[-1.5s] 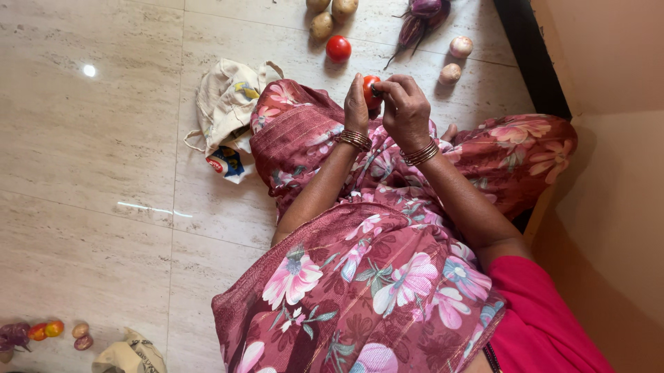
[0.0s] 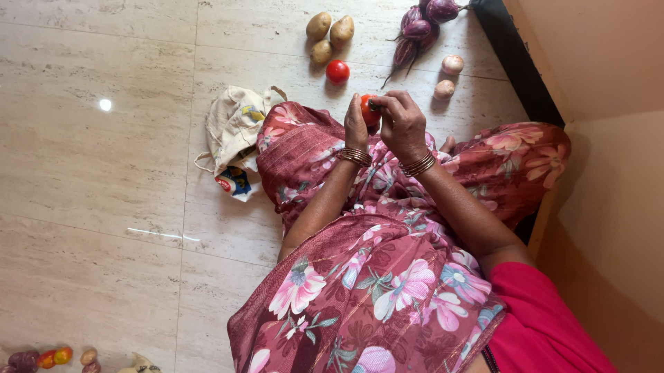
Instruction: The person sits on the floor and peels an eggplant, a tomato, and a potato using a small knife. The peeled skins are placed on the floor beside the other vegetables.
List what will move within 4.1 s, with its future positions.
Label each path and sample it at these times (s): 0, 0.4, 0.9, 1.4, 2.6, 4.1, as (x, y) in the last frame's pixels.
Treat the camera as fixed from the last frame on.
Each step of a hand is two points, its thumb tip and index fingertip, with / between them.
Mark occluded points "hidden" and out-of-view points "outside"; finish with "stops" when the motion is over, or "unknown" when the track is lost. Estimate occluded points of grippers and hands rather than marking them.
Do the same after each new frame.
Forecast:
red tomato with a stem: (369, 109) (368, 107) (368, 110) (361, 115) (365, 126) (370, 130)
left hand: (352, 94)/(371, 98) (351, 92)/(370, 94) (351, 95)/(371, 97) (345, 100)/(362, 103) (347, 113)/(365, 116) (354, 119)/(373, 120)
right hand: (385, 108)/(377, 99) (383, 110)/(376, 102) (384, 109)/(378, 100) (382, 116)/(375, 108) (379, 126)/(370, 116) (370, 139)/(366, 129)

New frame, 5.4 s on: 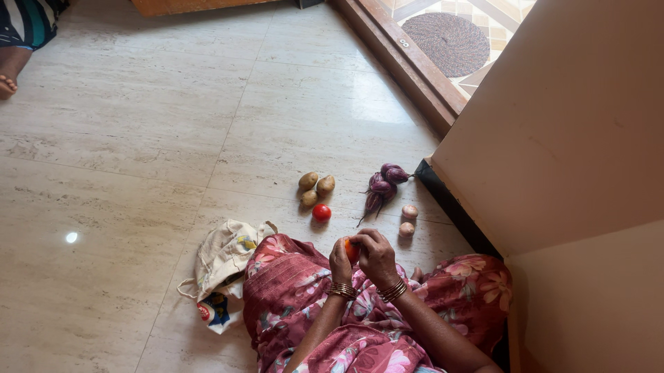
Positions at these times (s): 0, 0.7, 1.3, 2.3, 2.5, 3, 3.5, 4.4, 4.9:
red tomato with a stem: (350, 249) (350, 244) (351, 244) (350, 240) (351, 237) (351, 238) (354, 239) (351, 236) (351, 234)

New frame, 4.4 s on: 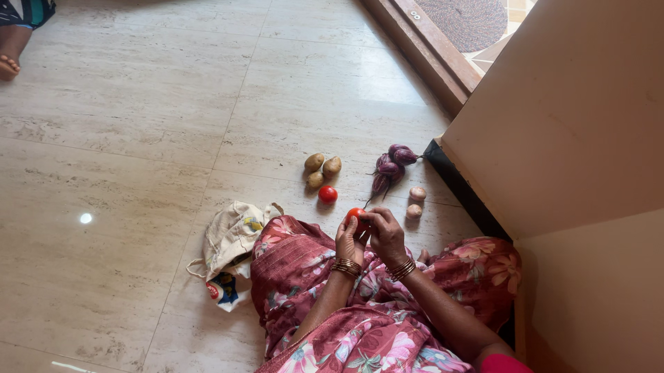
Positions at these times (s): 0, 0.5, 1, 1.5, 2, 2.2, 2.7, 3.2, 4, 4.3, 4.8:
left hand: (352, 217)/(353, 212) (353, 216)/(351, 211) (357, 215)/(354, 208) (358, 217)/(354, 210) (348, 209)/(357, 203) (354, 205)/(364, 207) (349, 202)/(361, 205) stops

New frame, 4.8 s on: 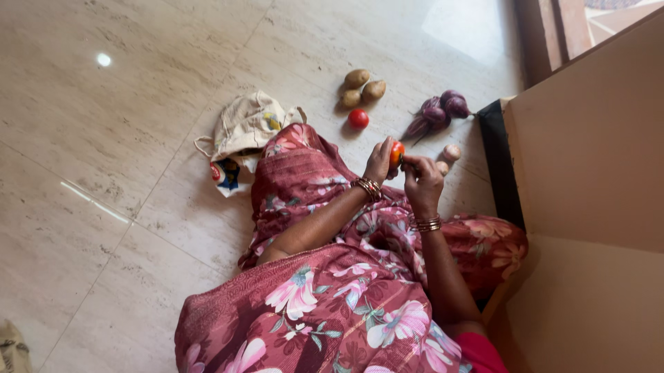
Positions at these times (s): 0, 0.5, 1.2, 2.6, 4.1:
red tomato with a stem: (395, 154) (395, 153) (393, 157) (379, 168) (381, 172)
left hand: (390, 137)/(398, 150) (387, 135)/(396, 146) (386, 139)/(394, 152) (376, 151)/(380, 161) (378, 153)/(383, 162)
right hand: (407, 164)/(407, 158) (407, 161)/(408, 155) (404, 165)/(404, 159) (390, 176)/(391, 169) (392, 177)/(393, 172)

